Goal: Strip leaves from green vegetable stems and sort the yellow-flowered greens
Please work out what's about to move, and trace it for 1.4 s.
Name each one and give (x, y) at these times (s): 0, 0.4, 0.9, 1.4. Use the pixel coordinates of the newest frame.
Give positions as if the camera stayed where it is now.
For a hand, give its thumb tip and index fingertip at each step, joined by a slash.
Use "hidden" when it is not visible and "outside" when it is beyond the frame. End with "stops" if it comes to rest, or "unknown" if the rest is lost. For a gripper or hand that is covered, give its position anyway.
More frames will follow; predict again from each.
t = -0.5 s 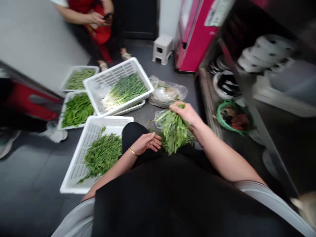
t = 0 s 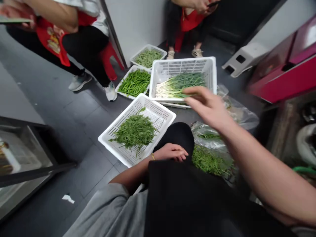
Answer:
clear plastic produce bag: (210, 136) (210, 136) (210, 136) (232, 125)
left hand: (183, 153)/(186, 154) (136, 131)/(131, 130) (160, 122)/(157, 123) (217, 119)/(214, 119)
right hand: (186, 103)/(183, 96) (232, 173)/(232, 176) (215, 140)/(214, 139) (212, 127)/(211, 124)

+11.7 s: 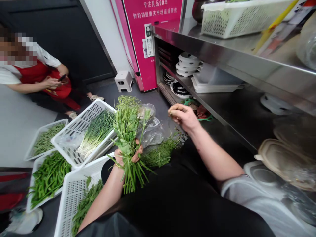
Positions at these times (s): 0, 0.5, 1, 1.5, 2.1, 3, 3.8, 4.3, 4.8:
large bunch of long green stems with tendrils: (129, 140) (130, 142) (121, 141) (124, 144) (124, 145) (130, 144) (128, 145) (121, 149) (118, 141)
left hand: (123, 152)/(137, 143) (124, 154)/(138, 147) (117, 158)/(130, 152) (122, 151)/(133, 146) (122, 149)/(131, 145) (126, 151)/(136, 147) (128, 151)/(133, 147) (122, 152)/(128, 145) (127, 138)/(130, 136)
right hand: (171, 115)/(168, 117) (151, 134)/(152, 135) (142, 157)/(141, 155) (144, 159)/(142, 156) (147, 158)/(146, 157) (151, 140)/(153, 143) (151, 131)/(151, 138) (141, 142)/(146, 141) (126, 159)/(127, 156)

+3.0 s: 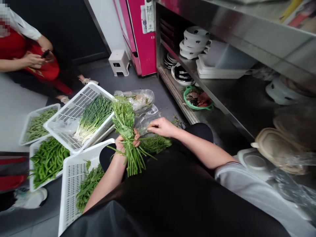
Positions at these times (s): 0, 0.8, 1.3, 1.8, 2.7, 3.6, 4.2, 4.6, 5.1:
large bunch of long green stems with tendrils: (127, 130) (125, 131) (118, 135) (115, 128) (125, 122) (123, 135) (122, 129) (121, 125) (120, 118)
left hand: (124, 137)/(134, 134) (126, 137)/(131, 133) (120, 138)/(125, 131) (124, 124)/(128, 123) (134, 126)/(133, 124) unknown
right hand: (151, 127)/(152, 129) (150, 117)/(150, 124) (139, 128)/(145, 128) (124, 145)/(125, 142) (137, 131)/(139, 126) (134, 157)/(137, 156) (163, 140)/(164, 127) unknown

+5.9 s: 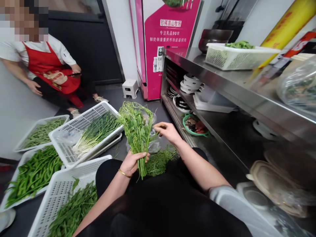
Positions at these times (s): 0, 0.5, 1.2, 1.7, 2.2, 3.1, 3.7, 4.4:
large bunch of long green stems with tendrils: (137, 134) (138, 139) (139, 134) (131, 137) (141, 134) (140, 138) (141, 137) (137, 137)
left hand: (147, 155)/(147, 154) (147, 154)/(146, 154) (146, 155)/(142, 155) (139, 158)/(137, 158) (143, 161)/(139, 162) (142, 162)/(139, 162) (141, 164)/(136, 164) (141, 159)/(137, 159)
right hand: (154, 131)/(155, 131) (151, 137)/(153, 142) (151, 145)/(151, 145) (182, 127)/(182, 128) (154, 132)/(156, 134) (165, 123)/(163, 124) (162, 147)/(161, 148) (167, 132)/(164, 135)

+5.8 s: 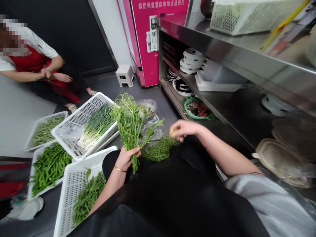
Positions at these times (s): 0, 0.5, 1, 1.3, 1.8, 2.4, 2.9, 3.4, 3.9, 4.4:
large bunch of long green stems with tendrils: (129, 128) (131, 132) (139, 131) (133, 140) (135, 132) (127, 136) (127, 135) (122, 133) (119, 133) (132, 126)
left hand: (141, 148)/(139, 147) (138, 154)/(139, 151) (148, 153)/(147, 148) (140, 155)/(142, 151) (147, 152)/(144, 151) (136, 147)/(138, 146) (136, 145)/(136, 143) (135, 144)/(135, 142) (133, 146)/(132, 144) (140, 148)/(140, 148)
right hand: (170, 121)/(172, 125) (162, 123)/(161, 124) (140, 144)/(143, 142) (150, 139)/(151, 139) (140, 147)/(139, 138) (161, 130)/(163, 131) (140, 152)/(140, 138) (163, 151)/(164, 150) (159, 143)/(158, 145) (142, 133)/(146, 134)

